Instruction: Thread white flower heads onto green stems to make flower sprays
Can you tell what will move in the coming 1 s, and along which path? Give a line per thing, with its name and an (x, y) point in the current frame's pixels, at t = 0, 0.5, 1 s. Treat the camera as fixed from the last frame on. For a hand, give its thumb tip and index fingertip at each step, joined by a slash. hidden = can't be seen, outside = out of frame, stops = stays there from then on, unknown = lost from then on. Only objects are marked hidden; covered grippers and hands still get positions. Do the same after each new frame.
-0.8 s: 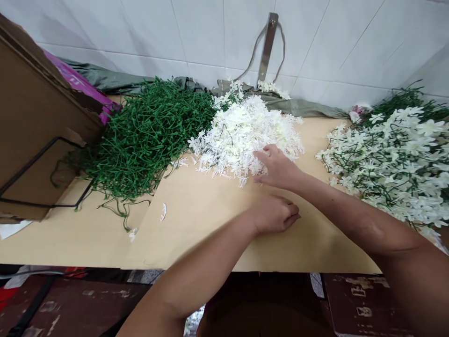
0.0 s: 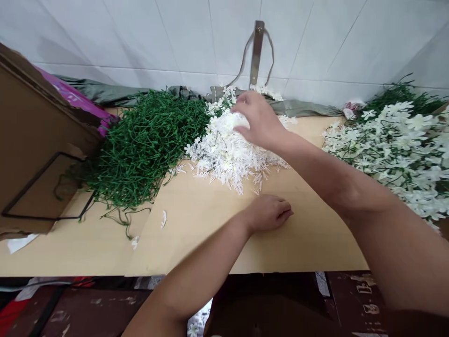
pile of white flower heads: (235, 146) (241, 139) (241, 140)
right hand: (236, 135)/(230, 120) (243, 179)/(245, 182) (246, 177)/(259, 152)

